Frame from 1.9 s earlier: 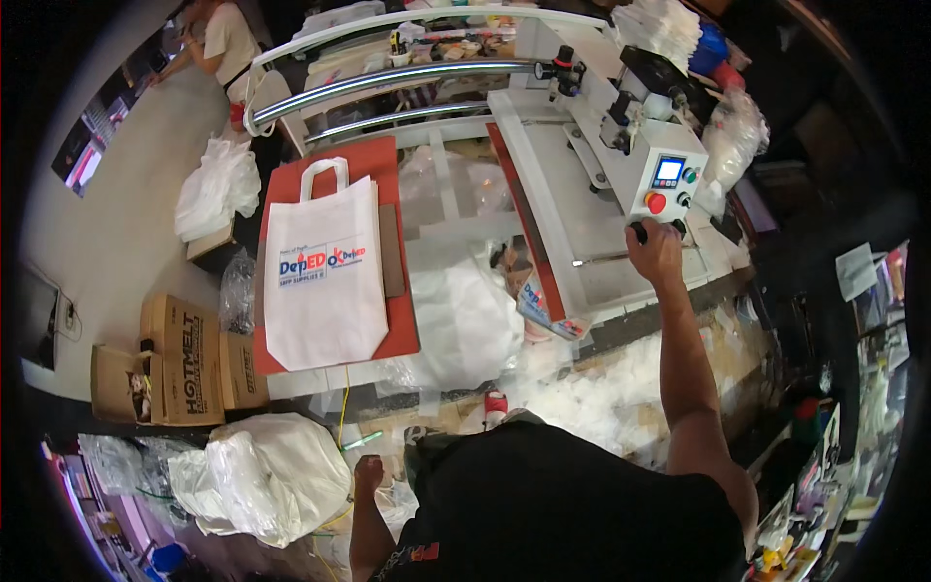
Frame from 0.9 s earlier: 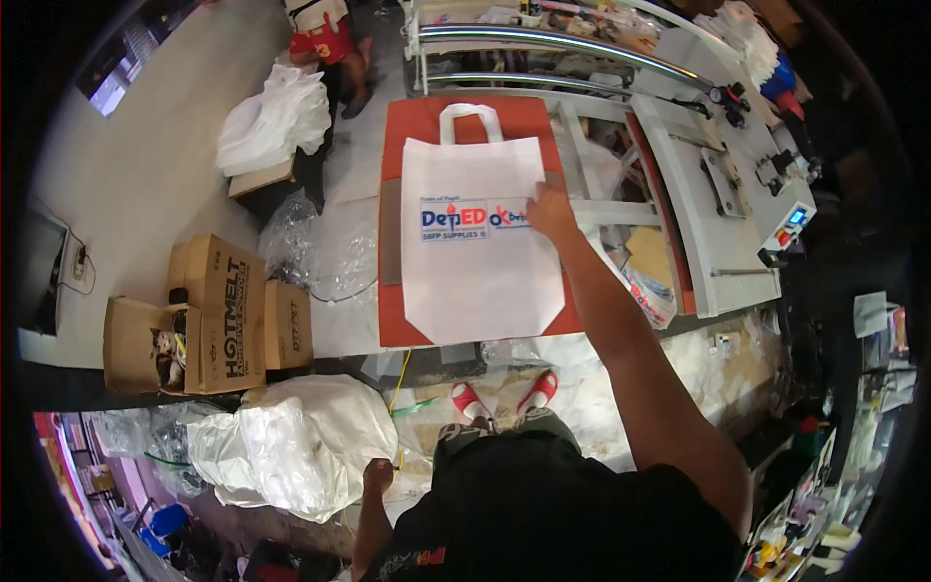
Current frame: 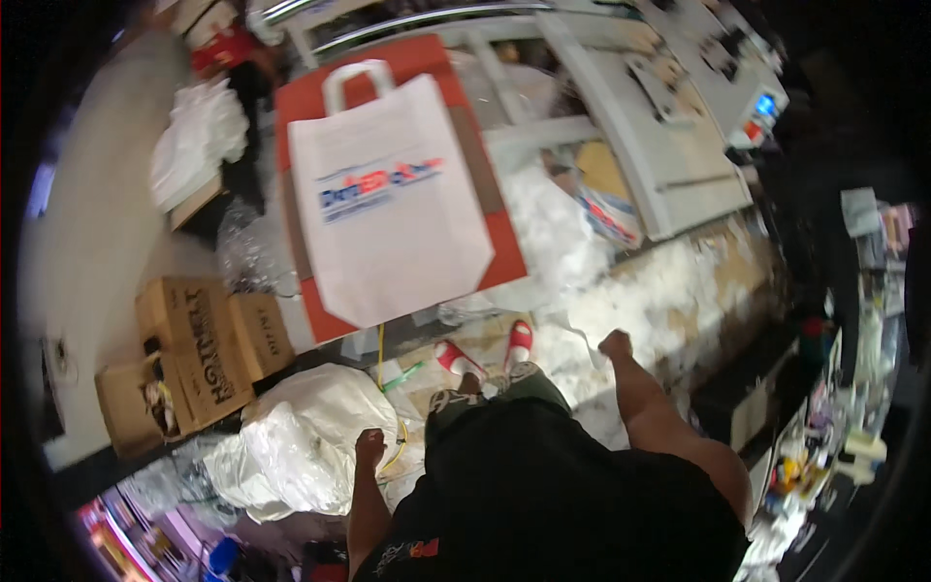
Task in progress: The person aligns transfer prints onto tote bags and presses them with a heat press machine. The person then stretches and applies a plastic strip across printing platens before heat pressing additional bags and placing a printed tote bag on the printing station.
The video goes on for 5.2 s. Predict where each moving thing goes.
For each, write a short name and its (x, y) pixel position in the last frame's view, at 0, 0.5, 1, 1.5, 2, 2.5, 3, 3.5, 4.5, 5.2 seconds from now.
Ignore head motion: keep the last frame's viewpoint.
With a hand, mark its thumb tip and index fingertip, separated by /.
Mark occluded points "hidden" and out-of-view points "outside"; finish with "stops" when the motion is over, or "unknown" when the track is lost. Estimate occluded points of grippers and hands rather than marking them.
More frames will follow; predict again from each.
white tote bag: (548, 240) (548, 240) (538, 234) (589, 314) (395, 45) (371, 205) (359, 205) (370, 204) (374, 206) (378, 204)
left hand: (382, 434)/(382, 434) (416, 429)/(413, 428) (475, 362)/(463, 362) (497, 347)/(491, 348) (205, 183)/(187, 165) (314, 270)/(311, 246) (364, 248)/(346, 213) (395, 250)/(372, 210) (323, 287)/(312, 277) (297, 374)/(290, 368)
right hand: (601, 343)/(609, 344) (538, 236)/(559, 218) (559, 244)/(569, 244) (639, 295)/(640, 261) (802, 110)/(806, 61) (467, 208)/(454, 194) (420, 216)/(421, 188) (332, 103)/(373, 66) (466, 226)/(474, 213) (576, 258)/(580, 260)

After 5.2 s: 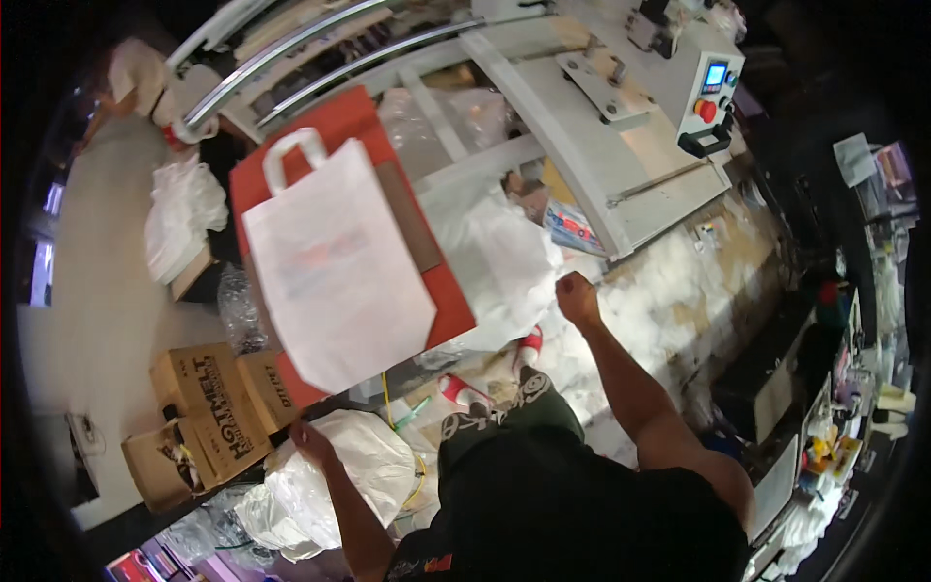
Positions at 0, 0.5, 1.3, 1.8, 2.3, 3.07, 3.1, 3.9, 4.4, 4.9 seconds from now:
white heat press head with control box: (633, 102) (633, 102) (633, 102) (633, 102) (633, 102) (633, 102) (633, 102) (633, 102) (633, 102) (625, 74)
DepED logo transfer sheet: (573, 228) (573, 226) (572, 225) (578, 226) (577, 299) (329, 255) stops
left hand: (302, 422)/(297, 416) (463, 462)/(458, 460) (485, 443)/(478, 442) (492, 443)/(485, 441) (556, 363)/(512, 324) (293, 284)/(282, 278) (293, 281)/(282, 276) (301, 308)/(290, 291) (273, 403)/(258, 390) (342, 462)/(338, 459)
right hand: (559, 283)/(563, 284) (572, 237)/(579, 210) (571, 242)/(582, 218) (580, 235)/(587, 221) (589, 303)/(590, 299) (390, 276)/(385, 241) (386, 277)/(380, 243) (391, 272)/(386, 238) (629, 179)/(642, 162) (670, 152)/(682, 141)

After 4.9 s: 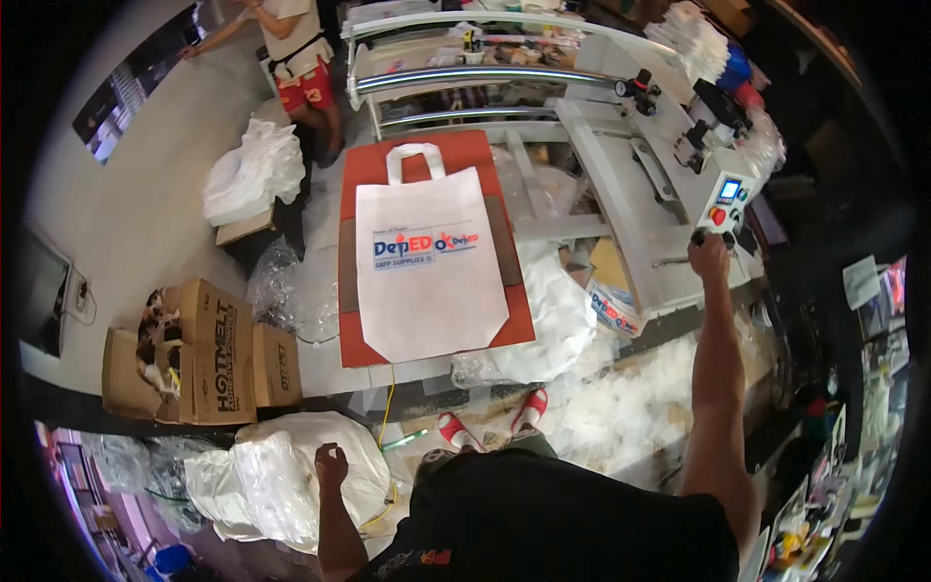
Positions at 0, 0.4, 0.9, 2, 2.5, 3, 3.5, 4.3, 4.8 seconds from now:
white heat press head with control box: (673, 182) (595, 186) (449, 211) (400, 212) stops
clear transfer backing film: hidden (684, 223) (684, 223) (661, 218) (674, 222) hidden hidden hidden hidden
white tote bag: (557, 313) (557, 313) (557, 313) (557, 313) (557, 313) (557, 313) (557, 313) (541, 322) (533, 331)
left hand: (338, 449)/(335, 445) (400, 454)/(399, 459) (472, 509)/(472, 512) (560, 477)/(562, 481) (581, 483)/(575, 486) (625, 307)/(616, 306) (631, 294)/(620, 295) (546, 485)/(541, 488) (539, 457)/(530, 455)
right hand: (694, 244)/(704, 238) (627, 264)/(640, 249) (493, 297)/(482, 261) (680, 213)/(681, 203) (669, 260)/(668, 258) (693, 341)/(696, 339) (704, 317)/(707, 322) (577, 326)/(577, 321) (563, 317)/(579, 307)

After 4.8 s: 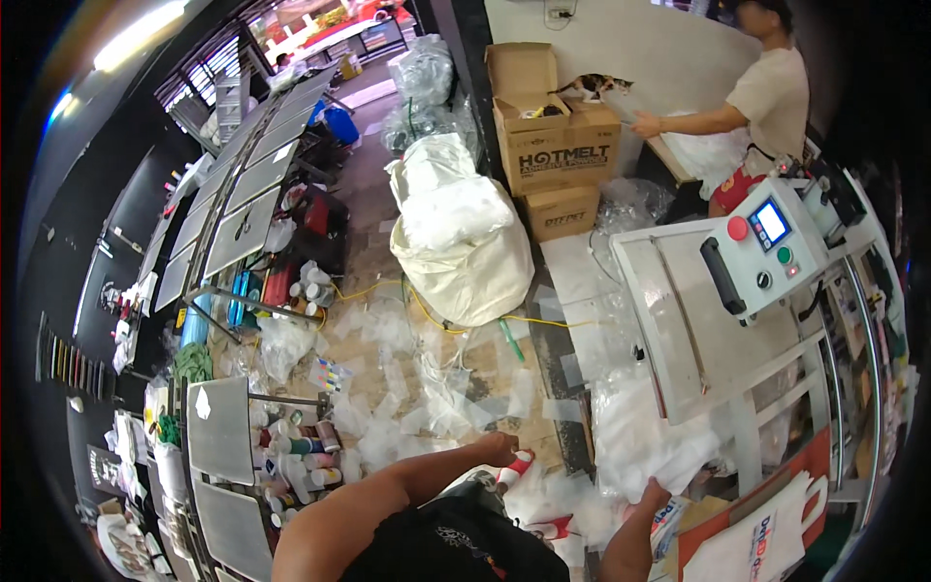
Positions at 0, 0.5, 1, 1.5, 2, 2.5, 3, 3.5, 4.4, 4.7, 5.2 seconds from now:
white tote bag: (652, 436) (629, 475) (630, 531) (821, 559) (746, 557) (752, 560) (746, 548) (739, 546) (746, 561) (745, 556) (735, 561)
left hand: (515, 457)/(516, 448) (558, 442)/(546, 451) (647, 451)/(653, 416) (812, 499)/(819, 487) (740, 516)/(749, 507) (726, 566)/(750, 550) (718, 571)/(744, 554) unknown
right hand: (653, 477)/(660, 493) (623, 535)/(625, 528) (667, 576)/(684, 557) unknown

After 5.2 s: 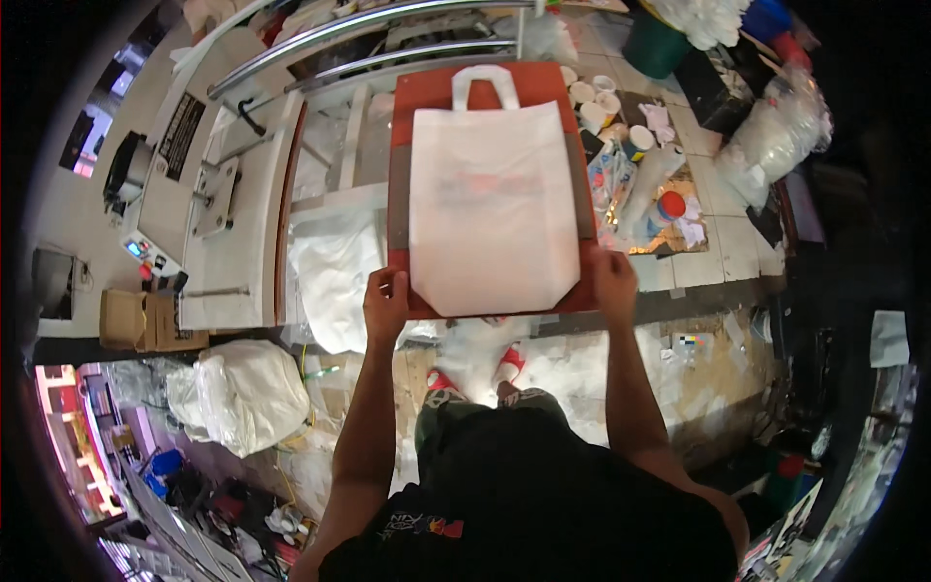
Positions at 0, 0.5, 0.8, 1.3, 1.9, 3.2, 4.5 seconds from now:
DepED logo transfer sheet: hidden hidden (488, 281) (514, 275) (464, 376) (493, 184) (437, 247)
left hand: (403, 275)/(394, 272) (387, 447)/(384, 446) (387, 501)/(385, 503) (404, 493)/(403, 494) (431, 461)/(424, 457) (441, 192)/(429, 182) (417, 456)/(414, 455)
right hand: (602, 256)/(604, 259) (508, 315)/(512, 298) (505, 307)/(515, 291) (547, 275)/(555, 271) (488, 355)/(486, 347) (553, 202)/(559, 188) (442, 399)/(441, 398)

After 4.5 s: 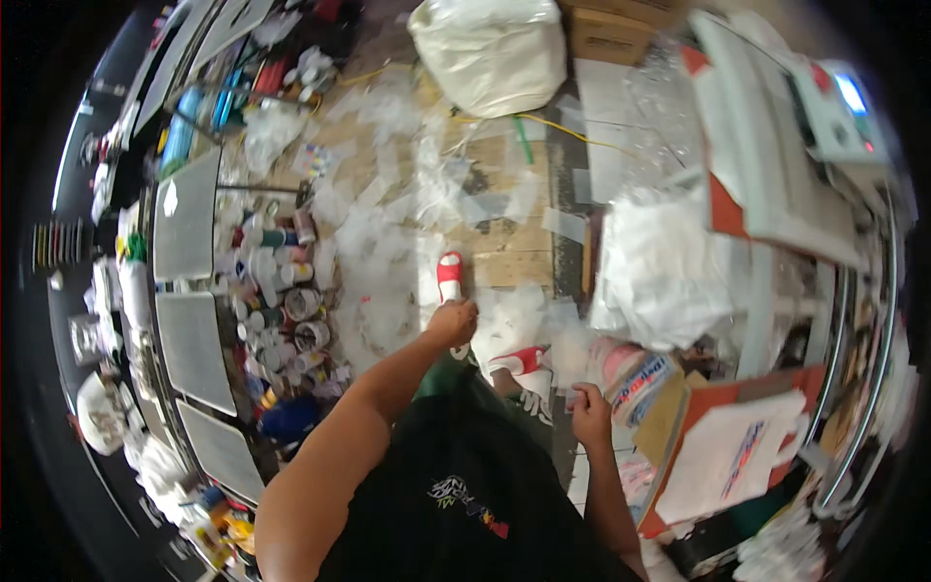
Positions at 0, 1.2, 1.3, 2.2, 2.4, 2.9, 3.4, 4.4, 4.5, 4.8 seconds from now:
long translucent plastic strip: hidden (408, 199) (410, 194) (567, 215) (548, 235) (256, 233) (179, 272) (266, 271) (267, 263) (257, 191)
left hand: (476, 322)/(475, 315) (388, 281)/(379, 263) (396, 274)/(393, 255) (385, 267)/(390, 260) (327, 275)/(322, 271) (243, 234)/(235, 222) (196, 308)/(209, 306) (230, 318)/(237, 310) (225, 314)/(235, 308) (212, 331)/(218, 334)
right hand: (580, 395)/(579, 390) (413, 259)/(411, 259) (399, 265)/(397, 265) unknown

